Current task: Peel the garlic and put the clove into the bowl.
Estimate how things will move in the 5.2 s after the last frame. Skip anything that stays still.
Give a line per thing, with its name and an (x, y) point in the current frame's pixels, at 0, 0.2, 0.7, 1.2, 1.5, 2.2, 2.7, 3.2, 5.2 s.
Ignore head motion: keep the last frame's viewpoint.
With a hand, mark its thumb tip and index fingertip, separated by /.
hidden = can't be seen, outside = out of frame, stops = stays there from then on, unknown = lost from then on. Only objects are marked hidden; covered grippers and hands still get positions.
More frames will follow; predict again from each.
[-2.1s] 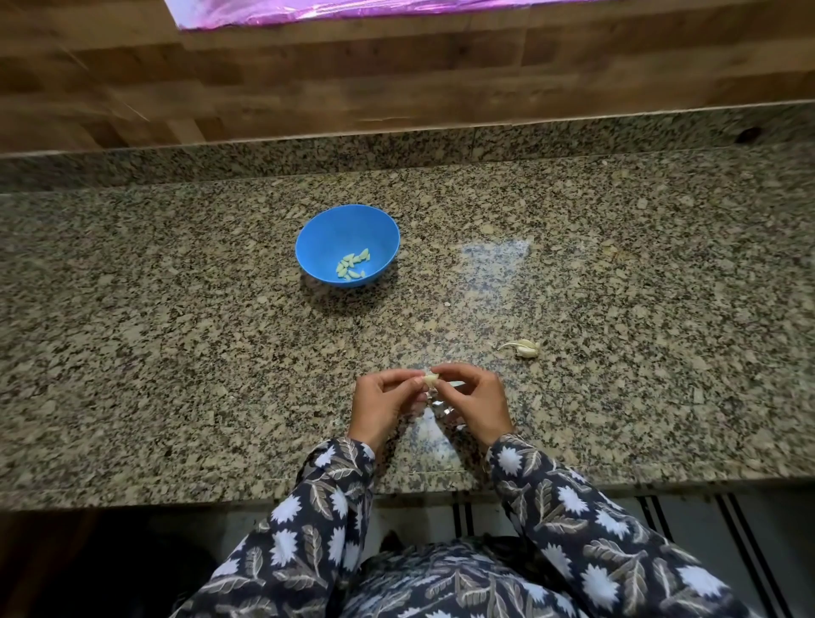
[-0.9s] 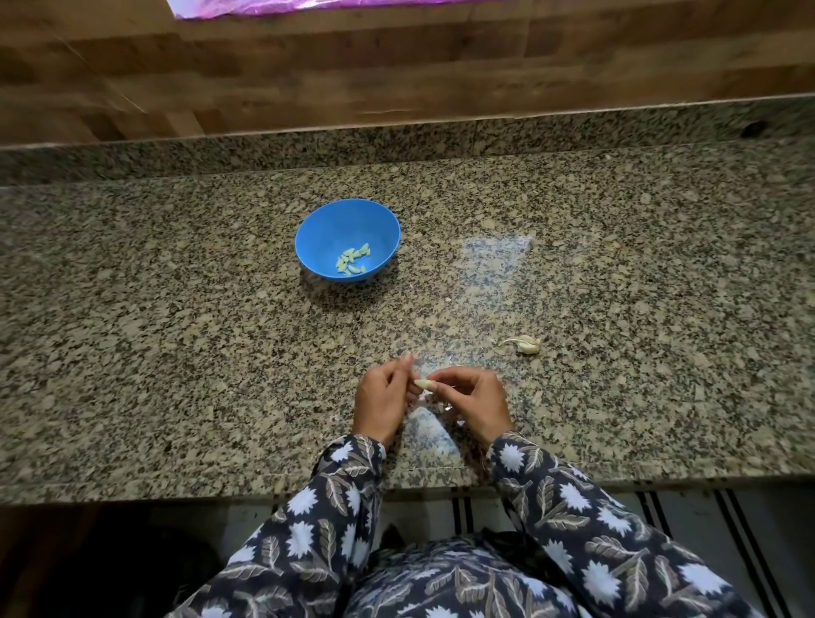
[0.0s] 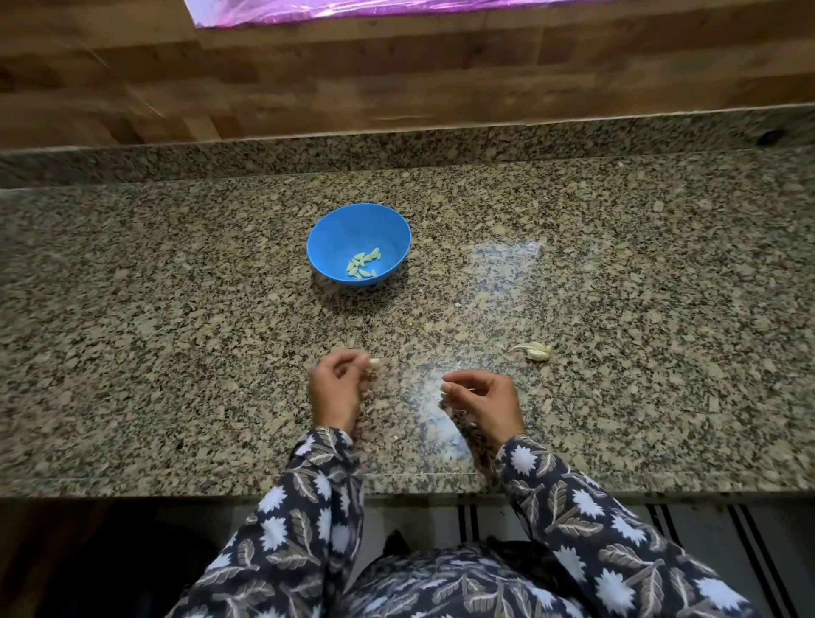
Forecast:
garlic clove: (373, 363) (313, 363) stops
left hand: (364, 358)/(365, 353) (307, 363)/(303, 355) (400, 355)/(352, 331) (481, 308)/(483, 287) (496, 376)/(509, 345) (468, 412)/(450, 352) (525, 407)/(537, 387) (498, 443)/(485, 375) (406, 419)/(426, 393)
right hand: (443, 390)/(441, 380) (453, 387)/(451, 379) (502, 389)/(499, 380) (550, 365)/(559, 336) (530, 356)/(523, 332) (589, 374)/(613, 356) (592, 392)/(610, 374) (585, 395)/(598, 380) (476, 393)/(464, 384)

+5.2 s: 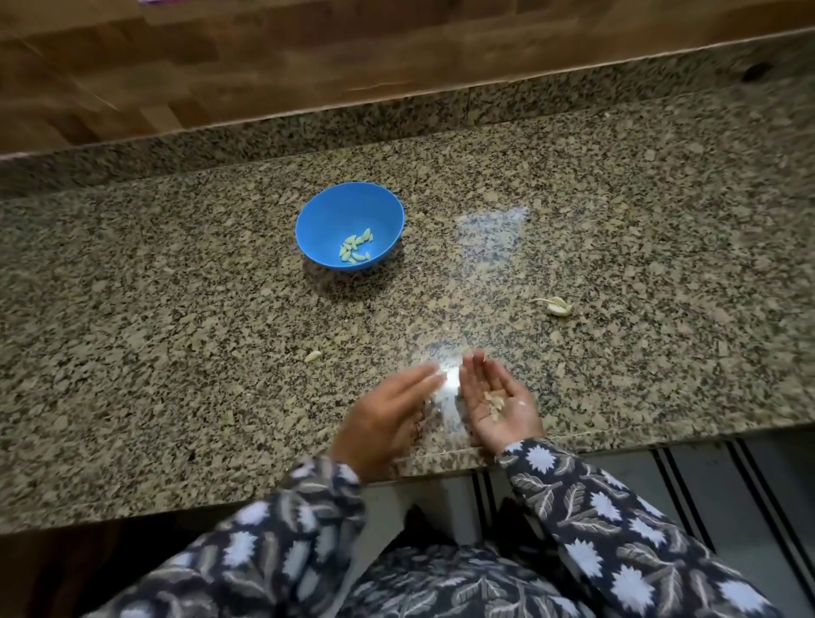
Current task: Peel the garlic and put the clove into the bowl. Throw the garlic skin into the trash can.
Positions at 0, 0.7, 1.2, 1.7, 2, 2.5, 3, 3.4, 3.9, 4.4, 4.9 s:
handful of garlic skins: (494, 405) (572, 435) (462, 410) (385, 423) (193, 560) outside outside hidden hidden hidden hidden
left hand: (423, 401)/(440, 373) (478, 439)/(487, 420) (356, 444)/(364, 432) (315, 426)/(322, 422) outside outside outside outside outside outside outside
right hand: (489, 366)/(475, 358) (584, 389)/(574, 379) (458, 361)/(442, 361) (368, 380)/(346, 390) (164, 523)/(118, 565) outside outside (128, 596)/outside (99, 617)/outside outside outside

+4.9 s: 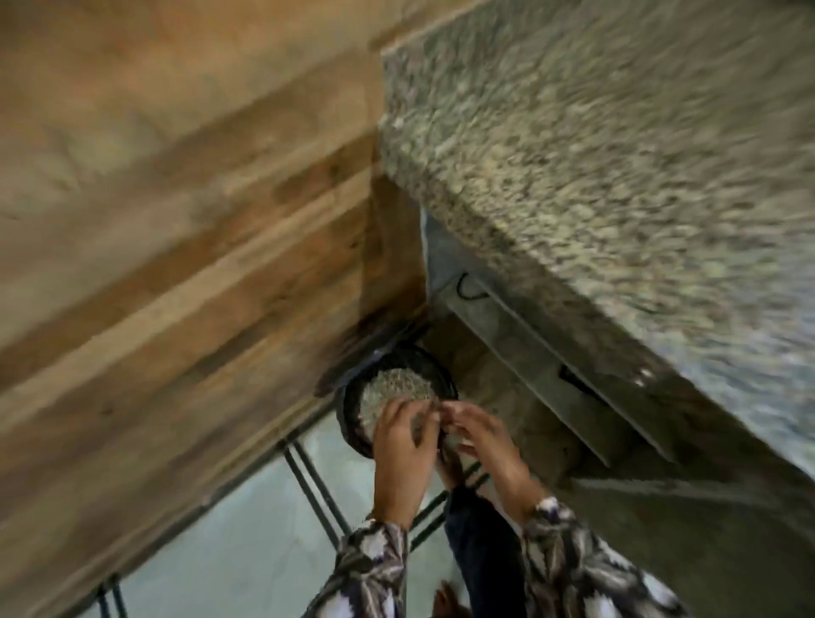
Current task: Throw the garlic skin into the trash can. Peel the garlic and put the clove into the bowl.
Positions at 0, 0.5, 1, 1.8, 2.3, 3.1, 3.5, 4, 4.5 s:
left hand: (434, 413)/(432, 404) outside outside outside outside outside outside outside outside
right hand: (456, 413)/(437, 414) outside outside outside outside outside outside outside outside

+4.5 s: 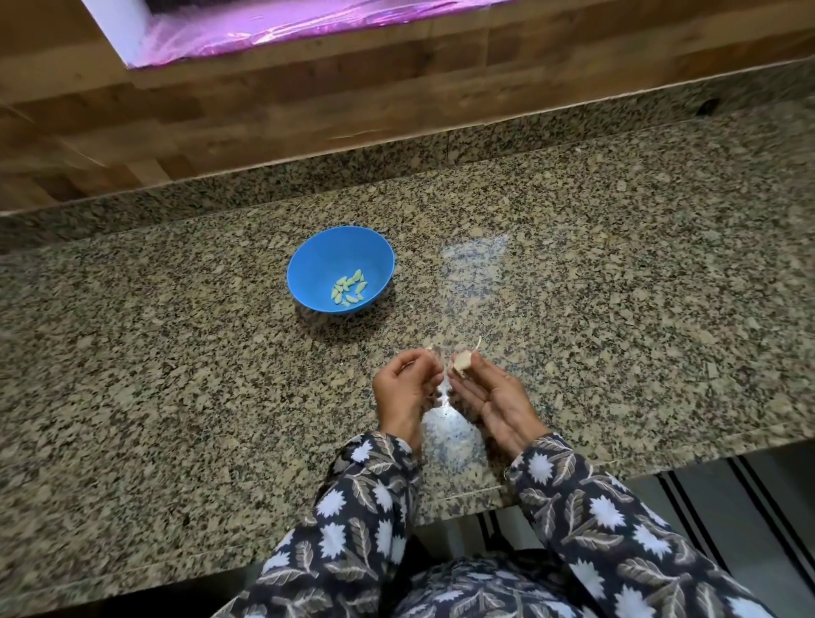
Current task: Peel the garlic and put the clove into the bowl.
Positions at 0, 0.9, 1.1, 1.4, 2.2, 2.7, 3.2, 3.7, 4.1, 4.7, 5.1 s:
partial garlic bulb with stem: (462, 362) (559, 344) stops
small garlic clove: (429, 350) (441, 370) (427, 371) (432, 369) (444, 363) (434, 379) (435, 387) (437, 376) (437, 387) (448, 383) (440, 385)
left hand: (435, 359)/(432, 352) (435, 365)/(435, 363) (430, 376)/(426, 368) (435, 370)/(435, 370) (441, 367)/(443, 361) (431, 378)/(433, 367) (430, 386)/(437, 395) (434, 377)/(436, 373) (434, 385)/(433, 390) (447, 393)/(443, 377) (437, 390)/(439, 383)
right hand: (470, 362)/(461, 357) (452, 375)/(446, 356) (469, 381)/(466, 355) (472, 381)/(467, 355) (461, 371)/(455, 350) (435, 386)/(428, 388) (438, 380)/(431, 383) (437, 380)/(432, 388) (442, 384)/(437, 388) (441, 393)/(438, 394) (447, 391)/(445, 387)

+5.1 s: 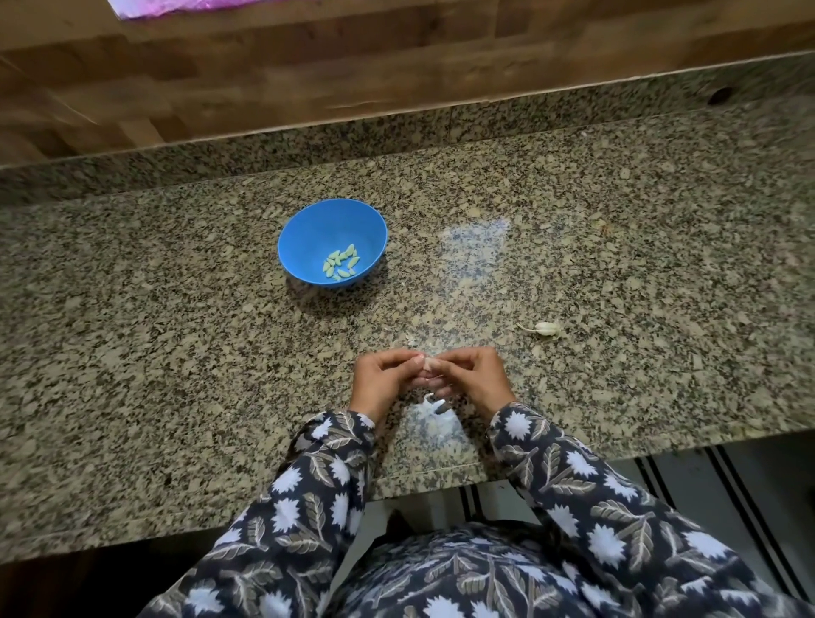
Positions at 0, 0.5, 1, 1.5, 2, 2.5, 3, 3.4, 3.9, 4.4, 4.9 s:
left hand: (421, 367)/(425, 360) (423, 362)/(427, 348) (426, 354)/(424, 348) (420, 359)/(430, 351) (412, 350)/(419, 342) (427, 363)/(426, 352) (415, 366)/(419, 341) (428, 356)/(426, 333) (421, 362)/(420, 351) (437, 360)/(435, 350) (423, 363)/(423, 351)
right hand: (432, 368)/(430, 364) (460, 351)/(453, 356) (431, 355)/(427, 350) (434, 362)/(423, 357) (438, 353)/(436, 353) (433, 351)/(424, 355) (440, 354)/(433, 353) (438, 359)/(433, 356) (436, 363)/(433, 356) (439, 359)/(433, 358) (436, 357)/(431, 352)

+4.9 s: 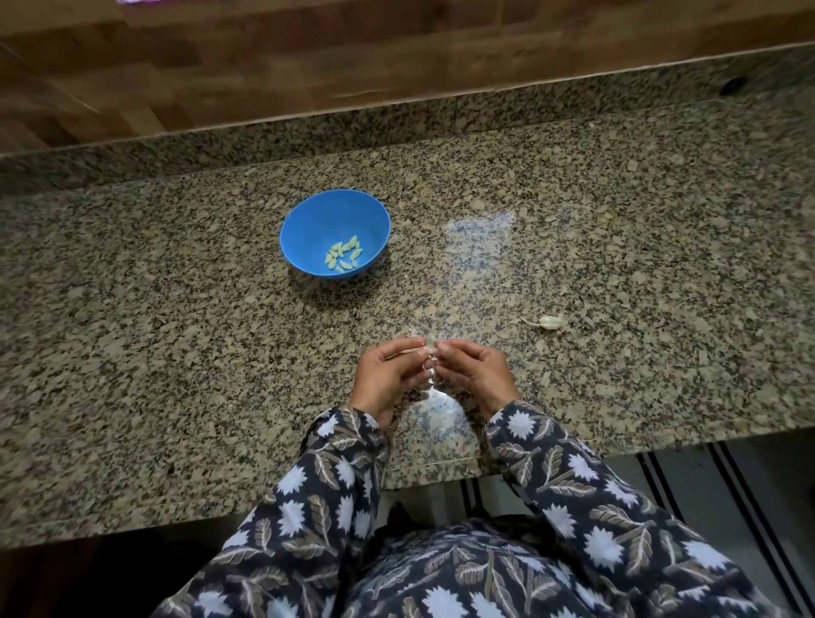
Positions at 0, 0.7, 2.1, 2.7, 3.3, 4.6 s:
small garlic clove: (432, 348) (433, 352) (317, 339) stops
left hand: (425, 356)/(426, 344) (426, 354)/(428, 334) (456, 369)/(449, 355) (429, 360)/(427, 348) (455, 364)/(456, 353) (429, 349)/(429, 345)
right hand: (439, 350)/(434, 345) (439, 357)/(432, 357) (468, 342)/(449, 332) (469, 343)/(449, 339) (487, 333)/(450, 335) (435, 344)/(437, 336)

